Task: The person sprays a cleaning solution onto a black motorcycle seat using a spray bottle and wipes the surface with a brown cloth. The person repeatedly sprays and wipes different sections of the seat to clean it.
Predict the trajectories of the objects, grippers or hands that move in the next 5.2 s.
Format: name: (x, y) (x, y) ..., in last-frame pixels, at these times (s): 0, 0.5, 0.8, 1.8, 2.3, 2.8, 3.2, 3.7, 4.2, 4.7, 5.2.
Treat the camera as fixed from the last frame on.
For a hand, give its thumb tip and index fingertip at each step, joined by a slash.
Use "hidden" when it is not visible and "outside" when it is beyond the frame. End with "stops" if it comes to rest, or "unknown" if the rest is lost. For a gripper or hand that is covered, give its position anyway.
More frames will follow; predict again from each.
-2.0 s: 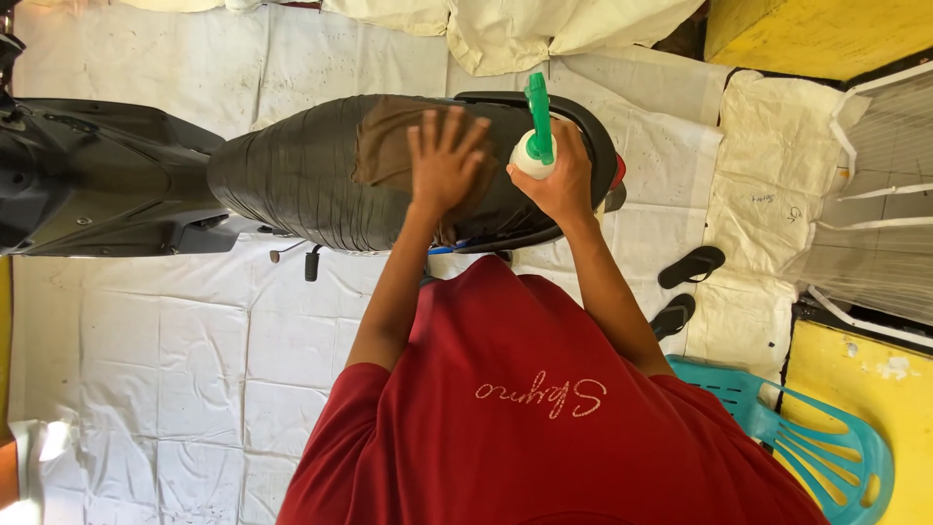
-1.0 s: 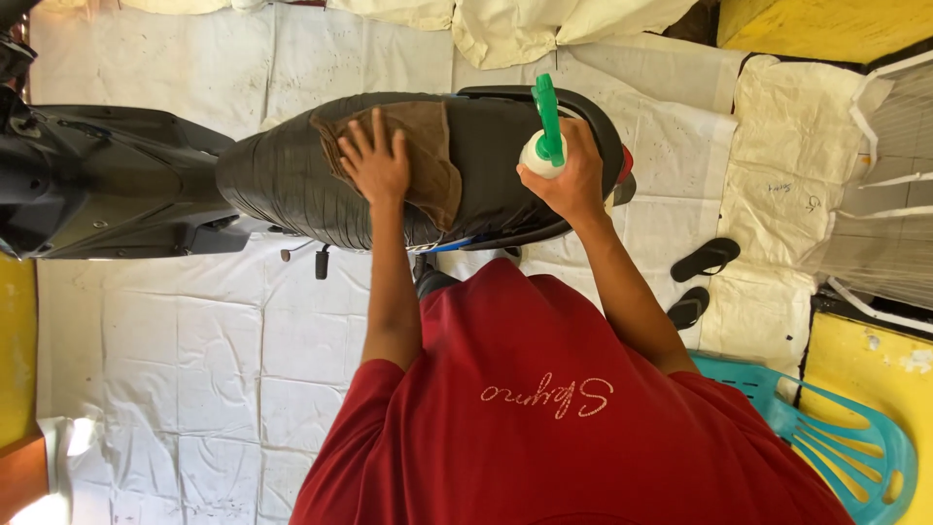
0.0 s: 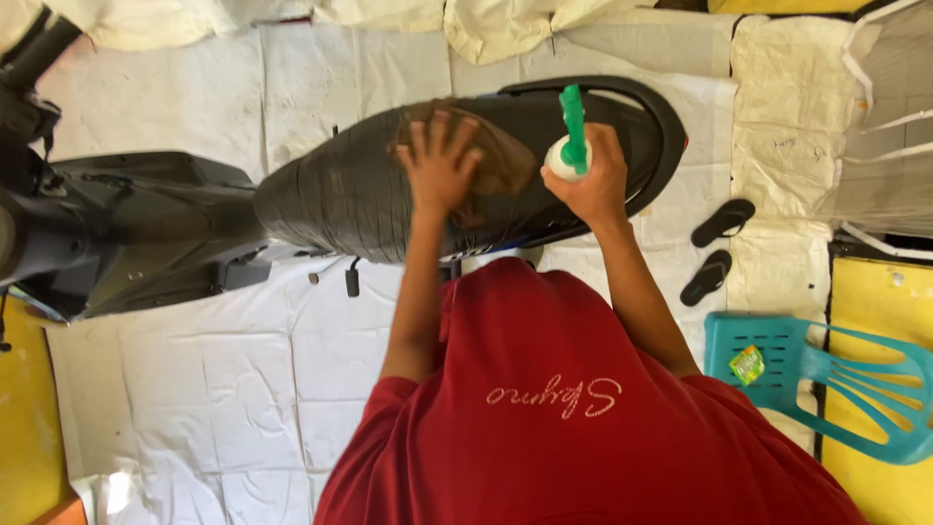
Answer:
white spray bottle with green trigger: (570, 152) (586, 163) (595, 162) (581, 150) (585, 145) (580, 142) (581, 141) (583, 137) (583, 140) (577, 139) (573, 138)
brown cloth: (469, 156) (464, 142) (373, 171) (409, 190) (366, 195) (359, 196) (400, 191) (397, 172) (339, 197) (364, 203) (419, 204)
left hand: (478, 161)/(473, 129) (520, 170)/(528, 139) (373, 156)/(347, 136) (454, 204)/(454, 171) (437, 204)/(428, 168) (367, 188)/(344, 154) (424, 203)/(416, 168) (458, 206)/(464, 174) (413, 197)/(403, 163) (375, 187)/(354, 156) (417, 194)/(404, 161)
right hand: (542, 175)/(572, 138) (554, 168)/(592, 134) (561, 164)/(602, 132) (549, 158)/(590, 129) (550, 153)/(596, 125) (546, 153)/(594, 124) (547, 151)/(594, 122) (547, 149)/(595, 121) (549, 146)/(595, 118) (543, 148)/(589, 118) (539, 154)/(581, 118)

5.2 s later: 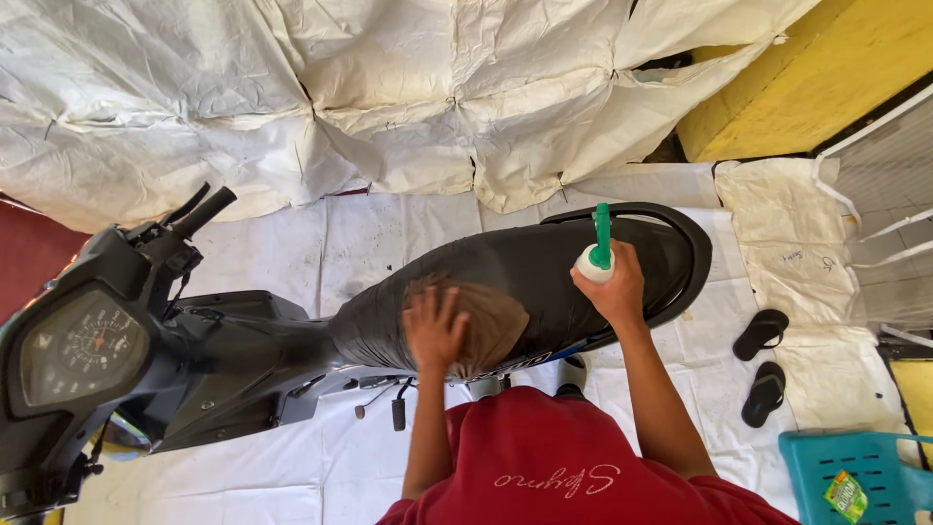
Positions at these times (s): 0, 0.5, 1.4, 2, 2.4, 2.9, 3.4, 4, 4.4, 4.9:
white spray bottle with green trigger: (598, 258) (586, 265) (603, 255) (582, 252) (562, 250) (560, 258) (610, 252) (612, 283) (597, 285) (601, 281)
brown cloth: (469, 324) (460, 311) (463, 324) (470, 329) (489, 315) (484, 313) (505, 294) (520, 280) (464, 302) (471, 303)
left hand: (466, 315)/(455, 289) (513, 327)/(511, 298) (476, 310)/(461, 285) (477, 321)/(458, 295) (538, 336)/(532, 306) (535, 312)/(526, 281) (569, 314)/(568, 281) (582, 299)/(583, 269) (480, 286)/(460, 265) (468, 292)/(450, 271)
right hand: (571, 273)/(602, 242) (566, 280)/(589, 246) (580, 273)/(603, 239) (558, 272)/(578, 234) (542, 276)/(560, 235) (538, 279)/(554, 239) (576, 262)/(610, 230) (581, 289)/(611, 262) (569, 290)/(599, 262) (574, 286)/(602, 260)

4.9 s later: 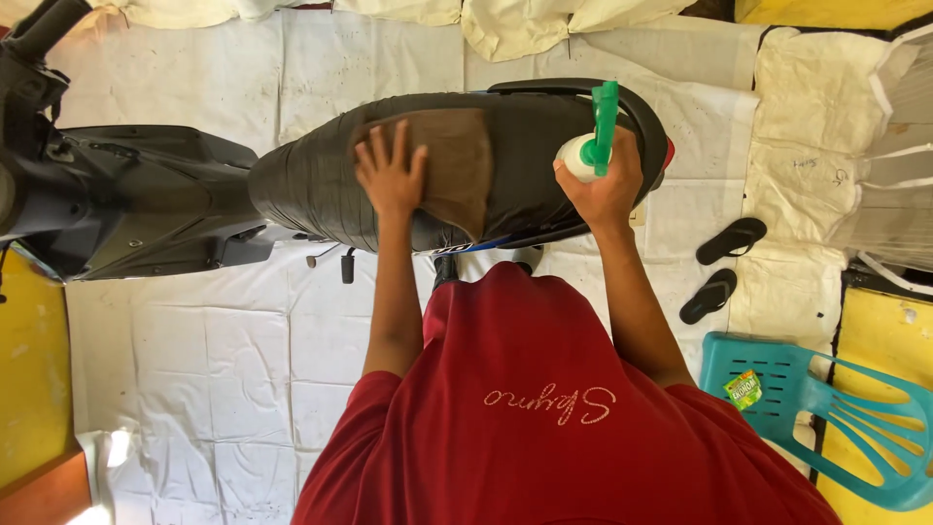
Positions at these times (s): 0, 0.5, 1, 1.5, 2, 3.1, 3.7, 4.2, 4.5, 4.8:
white spray bottle with green trigger: (586, 153) (570, 137) (585, 140) (590, 139) (622, 148) (631, 149) (631, 143) (636, 149) (629, 150) (621, 138)
brown cloth: (433, 163) (468, 161) (435, 167) (451, 144) (394, 179) (390, 200) (375, 205) (392, 207) (430, 191) (413, 202)
left hand: (431, 150)/(412, 121) (480, 169)/(471, 134) (471, 163)/(463, 128) (509, 157)/(507, 120) (444, 166)/(424, 134) (401, 180)/(371, 154) (388, 187)/(361, 165) (398, 194)/(374, 165) (496, 223)/(498, 190) (421, 187)/(398, 163)
right hand: (553, 155)/(593, 126) (541, 148)/(576, 109) (553, 148)/(591, 108) (556, 150)/(596, 110) (591, 152)/(633, 123) (601, 146)/(645, 124) (599, 145)/(647, 122) (604, 150)/(652, 126) (597, 152)/(641, 127) (589, 149)/(628, 114)

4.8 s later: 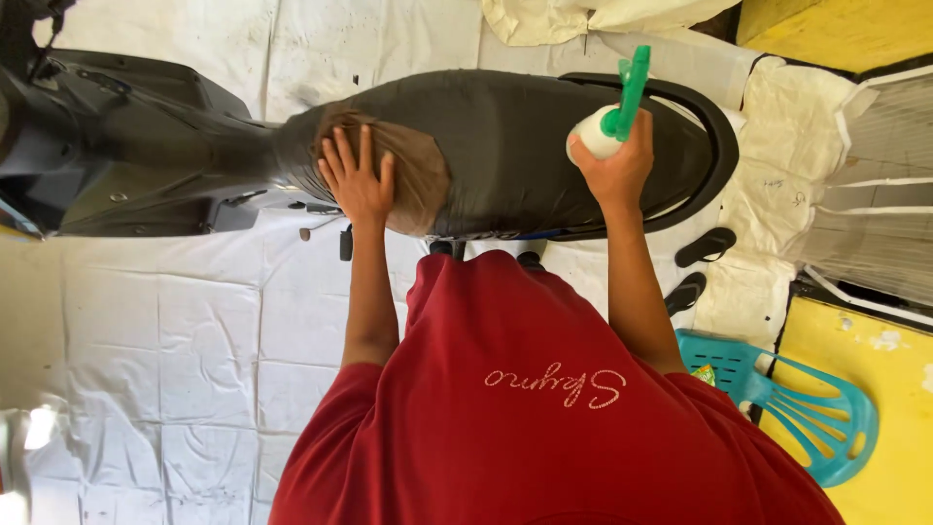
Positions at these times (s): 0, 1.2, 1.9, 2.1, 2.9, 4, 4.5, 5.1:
white spray bottle with green trigger: (605, 130) (561, 109) (533, 112) (531, 108) (603, 96) (589, 143) (565, 139) (609, 151)
brown cloth: (388, 171) (409, 179) (413, 190) (462, 184) (435, 182) (481, 156) (446, 140) (376, 187)
left hand: (398, 157)/(377, 127) (424, 177)/(403, 153) (480, 190)/(461, 159) (530, 211)/(530, 177) (457, 169)/(436, 140) (489, 149)/(477, 116) (514, 161)/(513, 122) (362, 170)/(331, 160)
right hand: (573, 137)/(615, 105) (539, 131)/(564, 95) (510, 129)/(530, 87) (511, 128)/(528, 86) (572, 106)/(615, 65) (560, 150)/(592, 117) (533, 148)/(563, 117) (595, 126)/(630, 68)

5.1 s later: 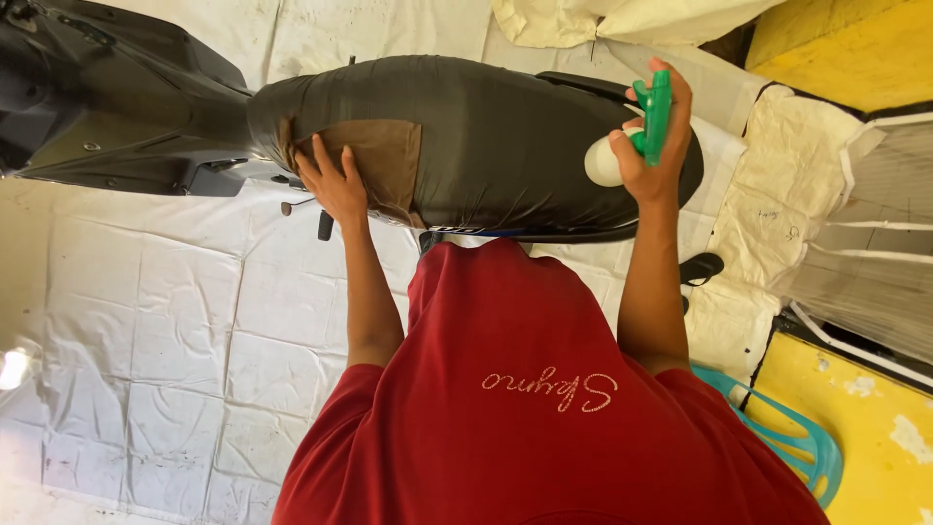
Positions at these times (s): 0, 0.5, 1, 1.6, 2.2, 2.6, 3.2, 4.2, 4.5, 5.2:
white spray bottle with green trigger: (621, 150) (545, 204) (483, 221) (456, 223) (419, 220) (423, 217) (436, 214) (485, 219) (479, 221) (467, 219)
brown cloth: (364, 166) (361, 224) hidden hidden hidden hidden hidden hidden hidden hidden
left hand: (351, 146)/(319, 133) (304, 230)/(294, 222) (522, 252)/(474, 220) (494, 256)/(459, 237) (451, 255)/(425, 225) (449, 258)/(423, 217) (464, 250)/(437, 219) (510, 256)/(478, 220) (505, 256)/(470, 231) (502, 248)/(469, 227)
right hand: (610, 123)/(653, 67) (546, 151)/(530, 138) (451, 200)/(442, 178) (412, 184)/(424, 188) (375, 167)/(385, 190) (384, 155)/(395, 182) (398, 159)/(395, 153) (455, 178)/(438, 147) (438, 190)/(445, 134) (421, 169)/(425, 170)

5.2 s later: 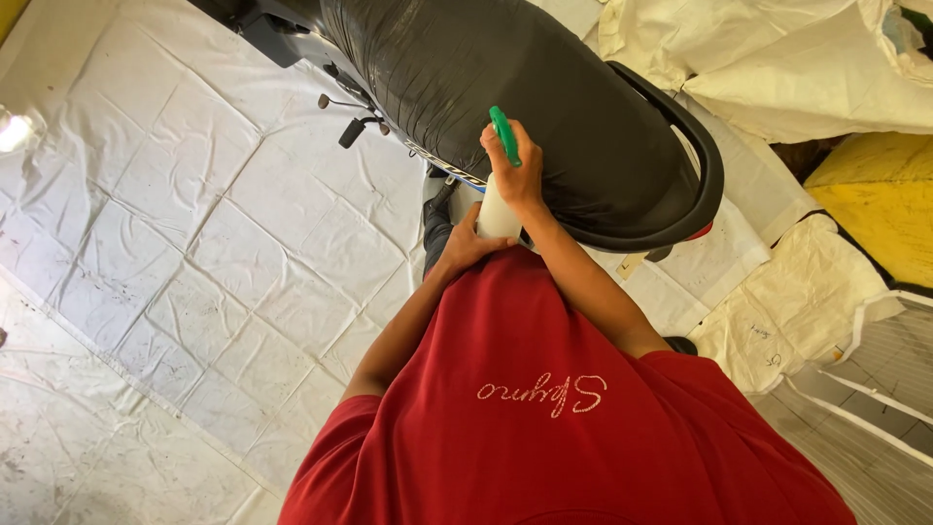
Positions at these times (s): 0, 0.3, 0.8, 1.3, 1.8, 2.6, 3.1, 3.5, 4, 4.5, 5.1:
white spray bottle with green trigger: (500, 201) (500, 202) (500, 200) (531, 218) (566, 251) (611, 298) (615, 309) (619, 310) (617, 307) (610, 296) (610, 290)
left hand: (518, 244)/(497, 211) (517, 245)/(494, 216) (515, 244)/(494, 214) (529, 258)/(518, 226) (551, 291)/(550, 247) (594, 333)/(592, 286) (593, 345)/(599, 295) (602, 355)/(605, 290) (600, 352)/(605, 287) (598, 339)/(602, 277) (591, 332)/(602, 273)
right hand: (483, 133)/(486, 136) (488, 139)/(492, 150) (483, 142)/(494, 140) (526, 157)/(536, 152) (572, 198)/(580, 202) (619, 248)/(627, 253) (632, 274)/(633, 273) (643, 260)/(633, 276) (636, 256)/(634, 269) (635, 241)/(626, 253) (643, 234)/(631, 238)

